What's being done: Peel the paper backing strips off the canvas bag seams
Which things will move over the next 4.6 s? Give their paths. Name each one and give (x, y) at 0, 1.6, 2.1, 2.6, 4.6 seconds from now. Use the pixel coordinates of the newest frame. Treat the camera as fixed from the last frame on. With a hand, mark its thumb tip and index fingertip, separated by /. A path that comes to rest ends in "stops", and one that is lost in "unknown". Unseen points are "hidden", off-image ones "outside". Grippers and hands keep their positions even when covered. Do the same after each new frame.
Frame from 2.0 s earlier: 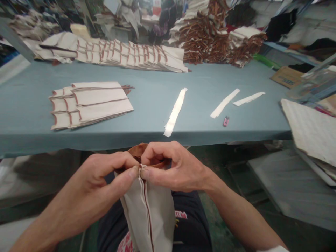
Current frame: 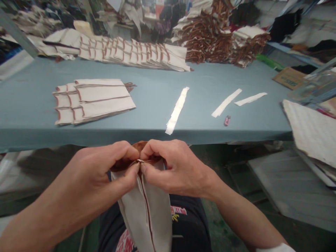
cream canvas bag with brown trim: (146, 204) (147, 203) (147, 202) (147, 203) (144, 197)
right hand: (146, 167)/(147, 169) (140, 169)/(144, 172) (151, 168)/(149, 173) (139, 185)/(151, 184) (136, 169)/(153, 167)

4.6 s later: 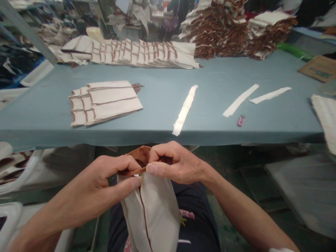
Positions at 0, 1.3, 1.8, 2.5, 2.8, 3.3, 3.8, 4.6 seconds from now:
cream canvas bag with brown trim: (150, 204) hidden (158, 156) (178, 148) (179, 149) (177, 154) (176, 159) (163, 159)
right hand: (141, 175)/(159, 172) (180, 138)/(180, 130) (177, 132)/(177, 132) (182, 126)/(179, 131) (182, 126)/(180, 130) (183, 121)/(183, 126) (190, 111)/(188, 116) (196, 102)/(194, 106)

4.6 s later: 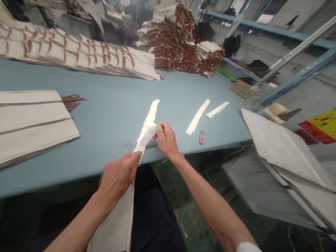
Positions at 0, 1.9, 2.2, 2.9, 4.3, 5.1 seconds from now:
cream canvas bag with brown trim: (117, 218) (123, 198) (119, 227) outside outside outside
white paper strip: (148, 130) hidden (138, 116) (97, 209) outside outside
left hand: (136, 160)/(139, 158) (135, 157)/(140, 150) (139, 176)/(144, 170) outside outside unknown

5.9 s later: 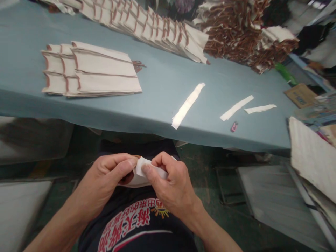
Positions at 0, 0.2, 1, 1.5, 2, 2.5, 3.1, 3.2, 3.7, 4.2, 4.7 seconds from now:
cream canvas bag with brown trim: (138, 176) (136, 177) (135, 174) (136, 175) (136, 174) (137, 173) (134, 171) stops
white paper strip: (151, 169) (149, 168) (151, 164) (152, 167) (149, 166) (145, 167) (141, 170) (141, 170) (140, 176) (143, 181) (139, 182)
left hand: (141, 161)/(139, 175) (138, 161)/(138, 173) (140, 160)/(137, 171) (141, 163)/(135, 174) (136, 160)/(136, 170) (134, 164)/(133, 163) unknown
right hand: (145, 165)/(154, 175) (145, 166)/(154, 174) (142, 163)/(153, 171) (140, 164)/(153, 173) (135, 165)/(152, 172) (128, 162)/(148, 171) (127, 164)/(146, 172) (129, 166)/(145, 172) (130, 167)/(138, 167) (134, 166)/(141, 167) (140, 158)/(137, 155)

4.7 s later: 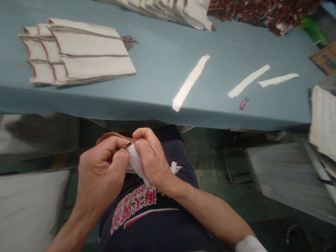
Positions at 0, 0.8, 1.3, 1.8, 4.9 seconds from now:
cream canvas bag with brown trim: (129, 155) (136, 173) (136, 172) (139, 172) (115, 178)
white paper strip: (138, 165) (139, 195) (138, 191) (140, 191) hidden
left hand: (123, 151)/(134, 156) (113, 161)/(128, 162) (114, 165)/(131, 162) (116, 170)/(125, 163) (146, 187)/(126, 204)
right hand: (137, 142)/(134, 140) (130, 164)/(141, 159) (130, 167)/(137, 167) (138, 167)/(138, 169) (117, 165)/(135, 176)

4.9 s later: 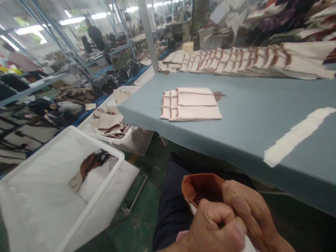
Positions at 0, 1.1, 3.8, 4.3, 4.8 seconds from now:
cream canvas bag with brown trim: (198, 106) (198, 106) (198, 106) (195, 102) (202, 96)

